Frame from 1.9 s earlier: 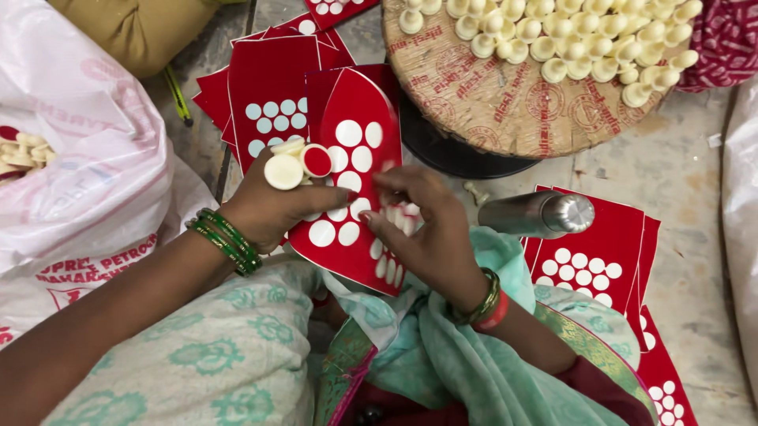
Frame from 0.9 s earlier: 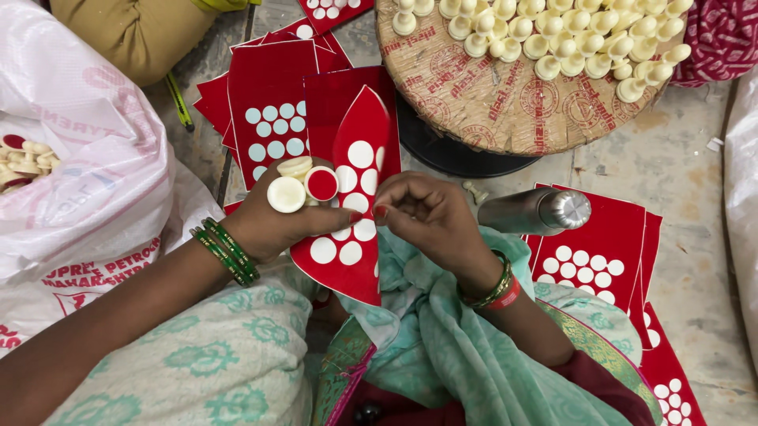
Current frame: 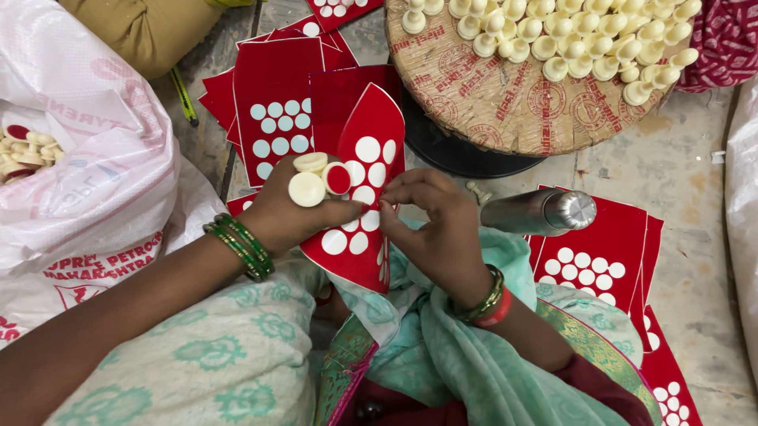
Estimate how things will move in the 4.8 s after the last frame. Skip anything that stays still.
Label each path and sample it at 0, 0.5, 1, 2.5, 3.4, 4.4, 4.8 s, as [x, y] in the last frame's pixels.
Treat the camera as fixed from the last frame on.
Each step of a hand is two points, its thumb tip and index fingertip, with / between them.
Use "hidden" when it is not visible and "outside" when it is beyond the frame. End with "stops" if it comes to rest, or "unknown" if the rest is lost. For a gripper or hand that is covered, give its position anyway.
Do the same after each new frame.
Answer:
red felt sticker sheet with white circles: [365, 195] [375, 202] [377, 205] [378, 197] [354, 203] [353, 211] [354, 224]
bunch of three cream chess pieces: [317, 179] [349, 190] [355, 193] [296, 180] [283, 154] [312, 176] [320, 194]
left hand: [360, 214]/[355, 194] [365, 221]/[357, 205] [370, 223]/[364, 209] [351, 214]/[343, 190] [334, 187]/[326, 165] [347, 214]/[339, 190] [356, 228]/[344, 210]
right hand: [387, 212]/[391, 201] [366, 225]/[377, 215] [361, 217]/[369, 218] [414, 167]/[422, 122] [372, 201]/[392, 170] [363, 215]/[358, 198] [373, 216]/[369, 214]

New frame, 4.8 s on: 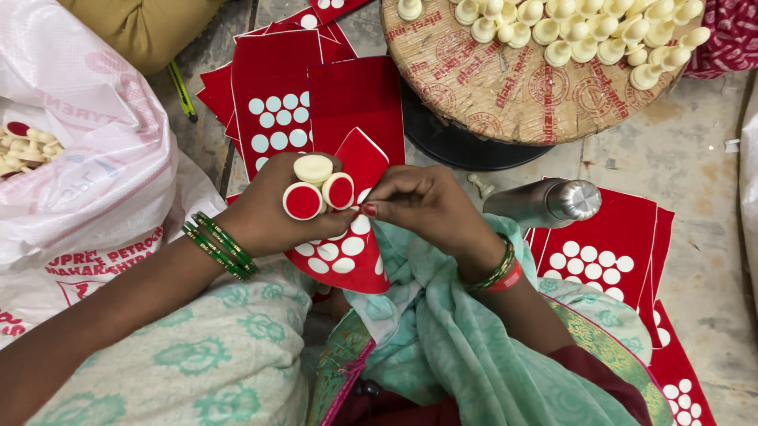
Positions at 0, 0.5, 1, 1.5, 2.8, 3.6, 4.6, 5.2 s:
red felt sticker sheet with white circles: [353, 219] [360, 210] [373, 230] [372, 235] [384, 194] [442, 146] [418, 216] [431, 114]
bunch of three cream chess pieces: [317, 188] [320, 182] [357, 221] [355, 222] hidden hidden hidden hidden
pair of cream chess pieces: hidden hidden hidden hidden hidden hidden [695, 57] [343, 134]
left hand: [355, 223]/[342, 204] [352, 215]/[344, 189] [366, 235]/[367, 215] [362, 238]/[362, 217] outside [406, 143]/[422, 67] [396, 189]/[408, 176] [396, 143]/[402, 145]
right hand: [373, 210]/[368, 208] [418, 178]/[415, 169] [379, 210]/[386, 203] [377, 225]/[369, 215] [431, 179]/[422, 159] [544, 136]/[541, 104] [672, 51]/[704, 41] [386, 156]/[398, 131]

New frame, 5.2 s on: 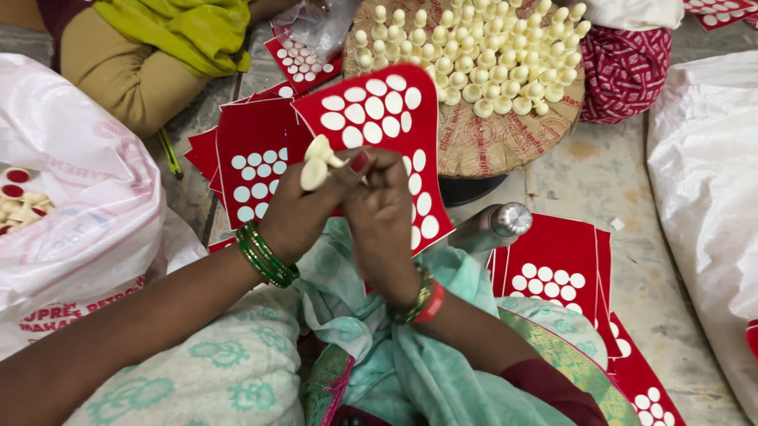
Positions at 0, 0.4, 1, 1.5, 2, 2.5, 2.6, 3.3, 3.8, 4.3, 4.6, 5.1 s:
red felt sticker sheet with white circles: [385, 148] [380, 173] [397, 197] [405, 187] [385, 193] [375, 227] [374, 232] [364, 269] [359, 267] [355, 272] [357, 272] [362, 269]
pair of cream chess pieces: [319, 163] [298, 164] [301, 172] [280, 162] [313, 184] [342, 215] [344, 219] [345, 218] [346, 213] [346, 220] [347, 223] [354, 231]
left hand: [360, 169]/[366, 174] [327, 162]/[347, 162] [340, 167]/[354, 182] [313, 160]/[329, 144] [343, 195]/[345, 191] [357, 230]/[364, 213] [359, 234]/[365, 220] [361, 228]/[367, 206] [357, 229]/[360, 206] [364, 228]/[366, 218] [365, 235]/[370, 223] [363, 240]/[370, 224]
right hand: [351, 175]/[359, 157] [346, 208]/[351, 185] [474, 151]/[450, 140] [483, 144]/[468, 136] [452, 164]/[495, 130] [380, 231]/[382, 195] [381, 233]/[382, 199] [383, 230]/[376, 203] [376, 230]/[367, 206] [385, 224]/[378, 211] [394, 222]/[385, 213] [426, 202]/[438, 195]

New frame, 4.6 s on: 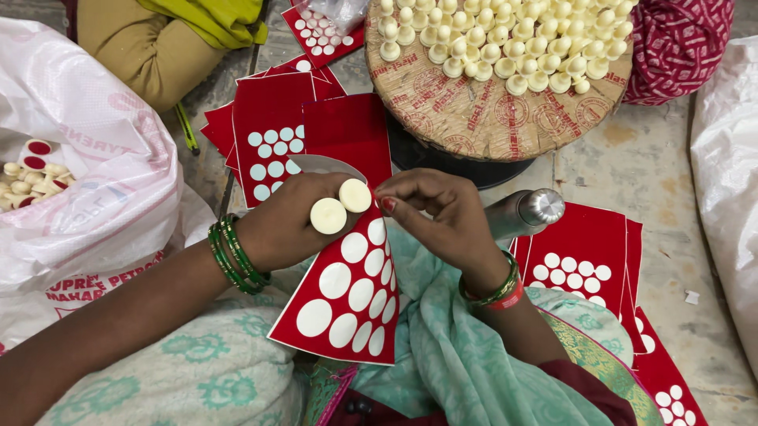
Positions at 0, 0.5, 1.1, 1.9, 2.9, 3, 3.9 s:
red felt sticker sheet with white circles: [351, 258] [357, 254] [355, 256] [356, 260] [352, 273] [352, 274] [368, 239]
pair of cream chess pieces: [341, 206] [349, 214] [348, 217] [349, 219] [349, 241] [351, 245] [326, 206]
left hand: [360, 219]/[366, 206] [358, 224]/[367, 208] [359, 228]/[370, 209] [359, 229]/[366, 214] [359, 249]/[367, 224] [361, 251]/[369, 228] [366, 230]/[353, 216]
right hand: [392, 206]/[383, 196] [425, 185]/[439, 177] [369, 225]/[382, 217] [372, 224]/[381, 217] [359, 234]/[366, 220] [363, 223]/[372, 221] [431, 148]/[444, 155]

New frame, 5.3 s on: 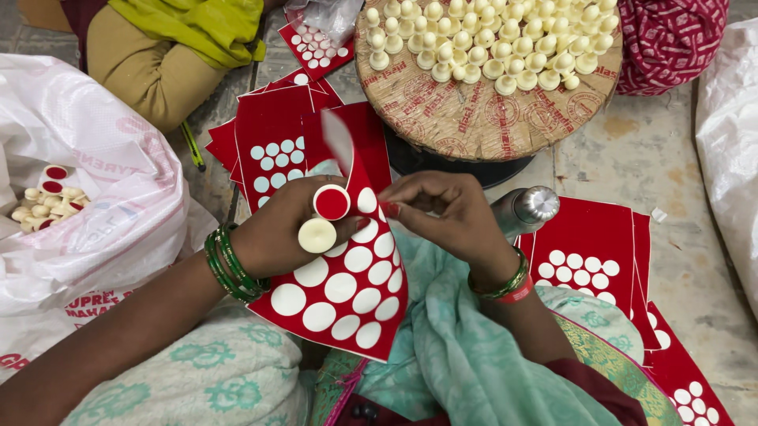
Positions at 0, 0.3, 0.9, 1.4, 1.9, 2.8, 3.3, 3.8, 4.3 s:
red felt sticker sheet with white circles: [355, 243] [353, 241] [345, 251] [347, 244] [344, 266] [394, 165] [364, 216] [703, 271] [693, 255]
pair of cream chess pieces: [324, 219] [338, 210] [349, 210] [342, 209] [356, 247] [81, 140] hidden hidden hidden
left hand: [364, 226]/[359, 214] [361, 222]/[367, 208] [358, 227]/[363, 212] [359, 228]/[361, 210] [355, 249]/[369, 223] [116, 123]/[126, 134] [218, 70]/[189, 43] [485, 114]/[492, 55] [456, 122]/[470, 94]
right hand: [401, 212]/[389, 201] [389, 213]/[405, 210] [350, 237]/[346, 236] [363, 257]/[351, 234] [359, 226]/[363, 219] [457, 158]/[473, 131] [430, 214]/[433, 207] outside outside

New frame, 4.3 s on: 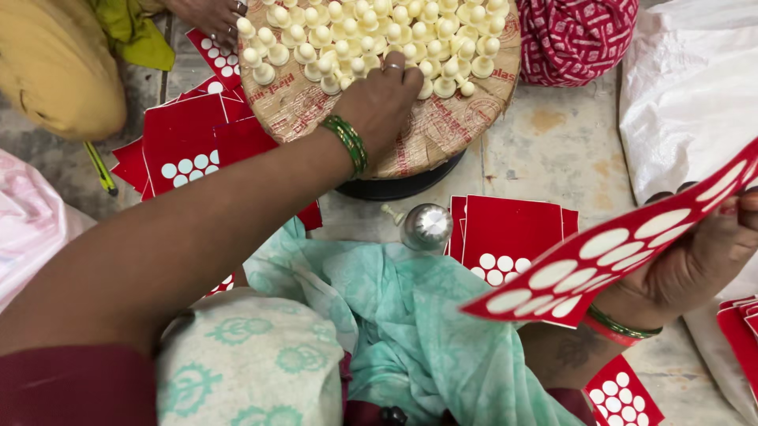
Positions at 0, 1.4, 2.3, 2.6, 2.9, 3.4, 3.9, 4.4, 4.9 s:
red felt sticker sheet with white circles: [628, 243] [626, 170] [562, 155] [414, 163] [327, 183] [289, 204] [271, 240] [275, 238] [296, 244]
pair of cream chess pieces: hidden [344, 100] [320, 106] [238, 134] [236, 185] [201, 179] [229, 209] [242, 218] [269, 223]
left hand: [389, 115]/[401, 84] [357, 120]/[336, 115] [337, 127]/[336, 129] [310, 168]/[293, 142] [293, 212]/[267, 186] [268, 214]/[249, 192] [281, 243]/[272, 216] [287, 243]/[279, 215] [301, 250]/[298, 225]
right hand: [727, 201]/[738, 202] [703, 187]/[713, 208] [629, 178]/[652, 187] [487, 164]/[498, 167] [395, 181]/[400, 182] [311, 220]/[336, 173] [306, 253]/[301, 226] [319, 241]/[313, 228] [341, 233]/[350, 238]

